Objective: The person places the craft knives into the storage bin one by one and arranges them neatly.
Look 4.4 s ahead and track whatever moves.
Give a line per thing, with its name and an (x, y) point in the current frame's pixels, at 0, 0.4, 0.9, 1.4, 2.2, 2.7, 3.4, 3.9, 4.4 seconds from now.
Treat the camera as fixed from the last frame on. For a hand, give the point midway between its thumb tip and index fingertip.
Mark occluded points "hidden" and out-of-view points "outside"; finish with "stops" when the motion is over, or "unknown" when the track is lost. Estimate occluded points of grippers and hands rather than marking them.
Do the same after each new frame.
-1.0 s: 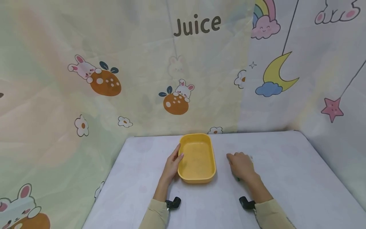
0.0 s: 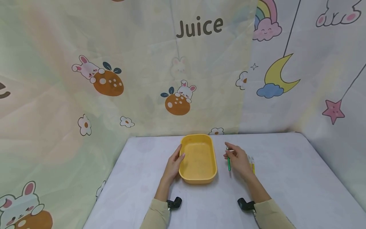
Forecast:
green craft knife: (229, 160) (225, 159) (217, 156) (212, 156) (199, 153) (194, 153) (190, 156) (190, 160) (190, 164)
right hand: (228, 147) (224, 147) (217, 146) (211, 146) (199, 146) (193, 147) (189, 151) (188, 156) (188, 160)

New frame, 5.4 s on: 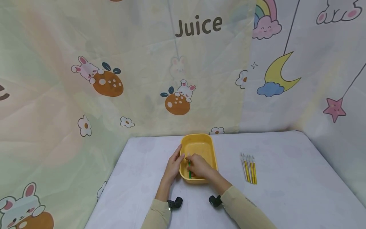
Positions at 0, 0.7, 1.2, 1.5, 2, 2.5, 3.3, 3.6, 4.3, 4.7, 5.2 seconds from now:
right hand: (187, 165) (187, 165) (186, 165) (187, 165) (188, 161) (191, 153) (205, 147) (212, 145) (222, 143) (227, 143) (231, 144)

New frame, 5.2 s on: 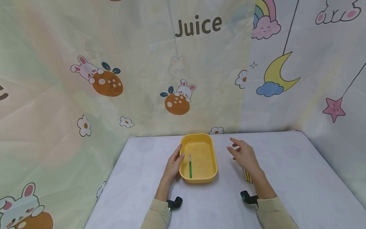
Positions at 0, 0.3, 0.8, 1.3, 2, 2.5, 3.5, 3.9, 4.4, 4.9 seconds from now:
silver craft knife: (243, 167) (243, 167) (243, 167) (243, 167) (243, 168) (237, 167) (234, 166) (232, 164) (230, 158) (226, 153)
right hand: (231, 144) (234, 146) (236, 150) (240, 155) (239, 160) (236, 164) (231, 159) (229, 159) (229, 152) (225, 149)

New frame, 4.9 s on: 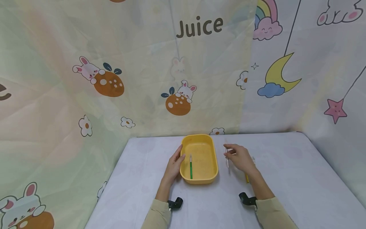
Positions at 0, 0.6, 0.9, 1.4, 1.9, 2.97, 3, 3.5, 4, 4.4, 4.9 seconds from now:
silver craft knife: (227, 154) (221, 152) (217, 150) (210, 148) (205, 148) (197, 147) (197, 147) (194, 149) (192, 150) (193, 152) (192, 155)
right hand: (226, 150) (220, 147) (216, 147) (209, 147) (203, 145) (195, 145) (195, 145) (193, 147) (191, 149) (192, 151) (191, 155)

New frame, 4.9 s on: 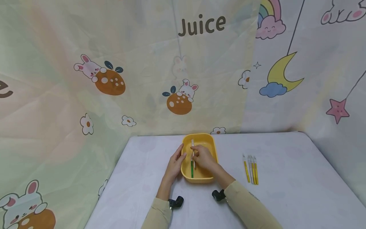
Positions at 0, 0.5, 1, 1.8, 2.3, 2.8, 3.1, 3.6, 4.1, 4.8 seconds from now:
silver craft knife: (193, 154) (193, 158) (194, 162) stops
right hand: (192, 154) (191, 157) (192, 161) (191, 161) (192, 152) (198, 146) (206, 144) (219, 143) (227, 143) (236, 146)

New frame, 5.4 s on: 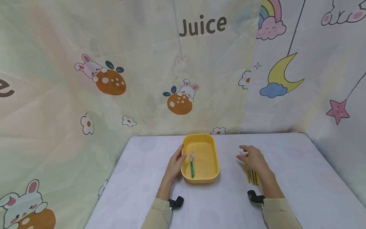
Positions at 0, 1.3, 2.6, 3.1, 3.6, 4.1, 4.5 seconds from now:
gold craft knife: (246, 169) (241, 169) (233, 161) (228, 156) (222, 158) (215, 155) (210, 154)
right hand: (240, 153) (238, 160) (232, 150) (228, 145) (221, 147) (215, 146) (210, 146)

